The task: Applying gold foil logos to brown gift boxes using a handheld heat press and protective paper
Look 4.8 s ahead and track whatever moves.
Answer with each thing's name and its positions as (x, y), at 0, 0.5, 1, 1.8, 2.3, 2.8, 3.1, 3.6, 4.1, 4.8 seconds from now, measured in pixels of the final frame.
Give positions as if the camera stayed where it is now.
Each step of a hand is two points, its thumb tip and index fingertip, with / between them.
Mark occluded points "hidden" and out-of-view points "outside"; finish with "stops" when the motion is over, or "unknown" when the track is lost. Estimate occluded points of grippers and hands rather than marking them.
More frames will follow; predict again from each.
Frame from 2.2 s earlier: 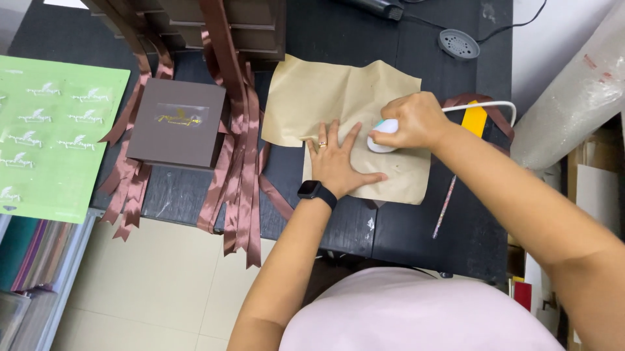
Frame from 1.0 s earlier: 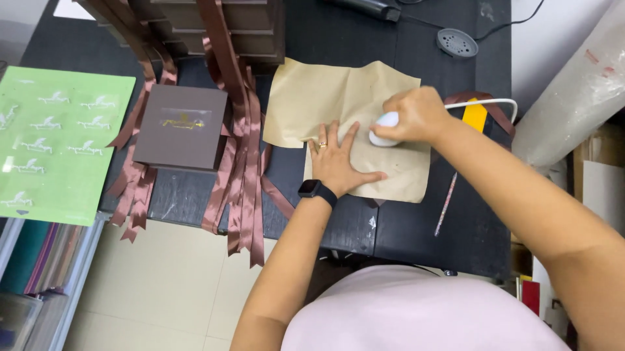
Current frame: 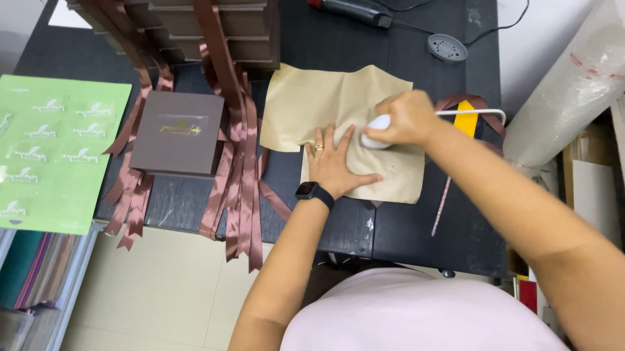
white and teal mini heat press: (379, 132) (384, 124) (380, 144) (382, 135) (388, 135) (385, 144) (377, 134) (412, 137) (472, 34) (460, 38)
tan protective paper sheet: (345, 130) (345, 130) (345, 130) (345, 130) (345, 130) (345, 130) (345, 130) (345, 130) (357, 125) (344, 90)
left hand: (384, 182)/(353, 127) (384, 182)/(354, 128) (383, 181)/(353, 128) (384, 181)/(353, 128) (384, 182)/(354, 128) (383, 182)/(354, 128) (383, 181)/(354, 127) (385, 181)/(352, 127) (400, 189)/(404, 182) (305, 82)/(305, 94)
right hand: (363, 135)/(384, 126) (370, 123)/(395, 120) (365, 144)/(386, 136) (366, 137)/(390, 131) (373, 137)/(396, 131) (371, 143)/(392, 136) (363, 137)/(383, 130) (398, 139)/(415, 129) (460, 18)/(475, 19) (450, 15)/(464, 21)

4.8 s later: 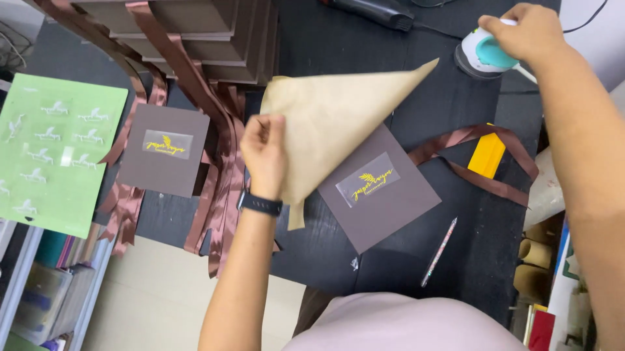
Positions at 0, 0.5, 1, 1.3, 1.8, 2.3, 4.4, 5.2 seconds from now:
tan protective paper sheet: (327, 122) (294, 124) (307, 124) stops
brown gift box with gold logo and ribbon: (373, 185) (373, 185) (373, 185) (373, 185) (374, 179) (379, 181) hidden (144, 177)
brown gift box with gold logo and ribbon: (164, 149) (164, 149) (164, 149) (164, 149) (164, 149) (164, 149) outside (397, 164)
clear plastic transfer film: (167, 144) (167, 144) (167, 144) (167, 144) (167, 144) (167, 144) outside (398, 158)
left hand: (278, 117)/(278, 129) (246, 148)/(240, 144) (312, 183)/(300, 178) (325, 211)/(321, 205) (352, 225)/(320, 196) (320, 240)/(292, 189) outside (355, 191)/(339, 168)
right hand: (483, 17)/(502, 23) (466, 135)/(467, 132) (391, 185)/(390, 169) (393, 177)/(394, 160) (417, 186)/(416, 180) (428, 208)/(414, 192) (180, 213)/(197, 189) (445, 236)/(435, 236)

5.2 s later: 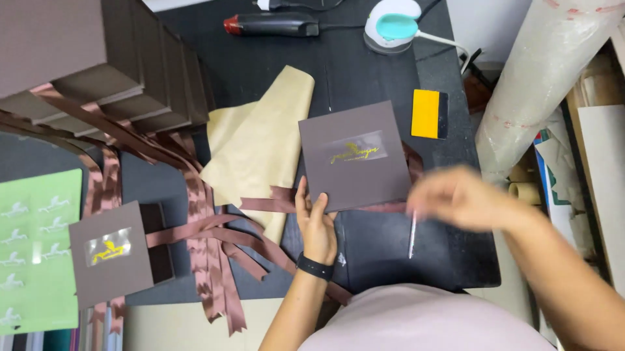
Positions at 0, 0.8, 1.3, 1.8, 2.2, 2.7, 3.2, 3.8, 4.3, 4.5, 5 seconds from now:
brown gift box with gold logo and ribbon: (354, 156) (369, 165) stops
clear plastic transfer film: (353, 150) (367, 160) (366, 161) (366, 161) (365, 160) (365, 162) (365, 162) (367, 161) (370, 158) stops
left hand: (322, 195)/(302, 178) (356, 200)/(321, 180) (357, 197)/(320, 174) (360, 199)/(326, 174) (361, 199)/(326, 175) (360, 198)/(325, 174) (360, 197)/(325, 174) (371, 191)/(357, 162) (382, 183)/(365, 154) (383, 182)/(374, 156) (384, 179)/(385, 158)
right hand: (414, 208)/(407, 212) (394, 160)/(383, 136) (386, 143)/(383, 142) (388, 145)/(387, 150) (390, 149)/(387, 155) (391, 153)/(387, 160) (392, 158)/(388, 163) (384, 146)/(383, 145) (395, 150)/(384, 139) (402, 151)/(389, 146) (393, 147)/(388, 147)

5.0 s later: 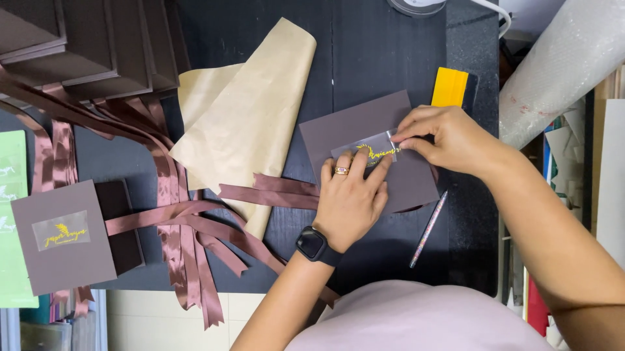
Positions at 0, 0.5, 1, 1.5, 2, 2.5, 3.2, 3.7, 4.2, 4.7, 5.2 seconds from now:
clear plastic transfer film: (371, 148) (381, 141) (389, 140) (390, 139) (387, 139) (382, 141) (378, 144) (383, 146) (379, 141) (365, 148) (355, 152)
left hand: (384, 182)/(389, 156) (399, 159)/(394, 157) (391, 152)/(390, 152) (386, 149)/(387, 152) (382, 150)/(381, 149) (375, 148)/(374, 147) (360, 153)/(360, 157) (402, 172)/(379, 143) (381, 151)/(378, 151) (374, 163)/(366, 169) (361, 166)/(352, 175)
right hand: (400, 143)/(393, 142) (403, 142)/(397, 141) (415, 147)/(408, 145) (448, 208)/(444, 211) (433, 213)/(434, 216) (431, 215)/(434, 217) (433, 222)/(428, 212) (437, 179)/(432, 164) (410, 157)/(406, 149) (405, 161)/(399, 152) (404, 157)/(398, 145)

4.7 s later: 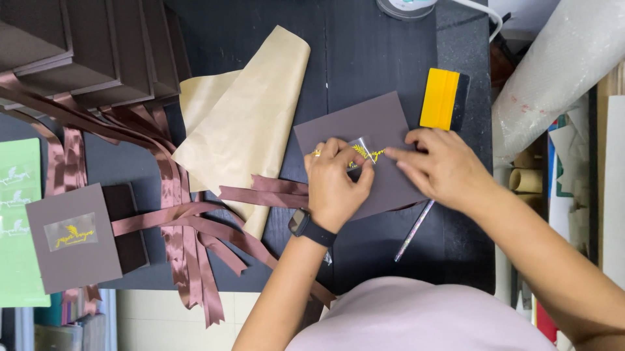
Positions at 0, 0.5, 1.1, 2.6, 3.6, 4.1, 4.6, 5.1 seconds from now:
clear plastic transfer film: (359, 151) (344, 155) (343, 154) (351, 159) (345, 168) (339, 168) (336, 173) (328, 184)
left hand: (368, 166)/(361, 171) (356, 169)/(347, 177) (349, 172)/(342, 179) (362, 166)/(354, 161) (341, 176)/(354, 168) (335, 182)/(347, 173) (328, 188)/(340, 179) (318, 201)/(330, 191)
right hand: (399, 163)/(393, 154) (397, 160)/(392, 148) (377, 175)/(368, 164) (395, 173)/(388, 163) stops

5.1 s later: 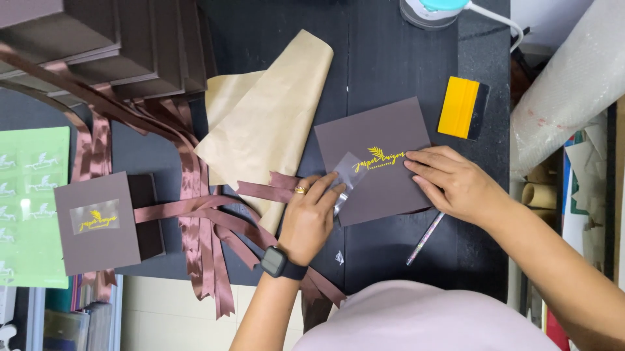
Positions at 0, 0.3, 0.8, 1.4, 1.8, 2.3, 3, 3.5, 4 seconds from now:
tan protective paper sheet: (266, 124) (266, 124) (266, 124) (266, 124) (266, 124) (274, 109) (270, 111) (362, 145) (361, 142)
brown gift box with gold logo and ribbon: (378, 161) (378, 161) (378, 161) (378, 161) (377, 150) (382, 148) (377, 144) hidden hidden
clear plastic transfer film: (346, 177) (283, 199) (192, 231) (196, 231) (210, 236) stops
left hand: (332, 196)/(345, 187) (317, 205)/(322, 198) (202, 241)/(203, 233) (217, 216)/(205, 208) (262, 151)/(224, 140) (273, 159)/(222, 126) (239, 122)/(237, 117) (459, 208)/(457, 195) (392, 158)/(358, 116)
right hand: (412, 176)/(406, 165) (413, 176)/(404, 164) (376, 190)/(402, 143) (397, 171)/(433, 123) (389, 171)/(383, 143) (423, 199)/(424, 145) (411, 147)/(409, 100) unknown

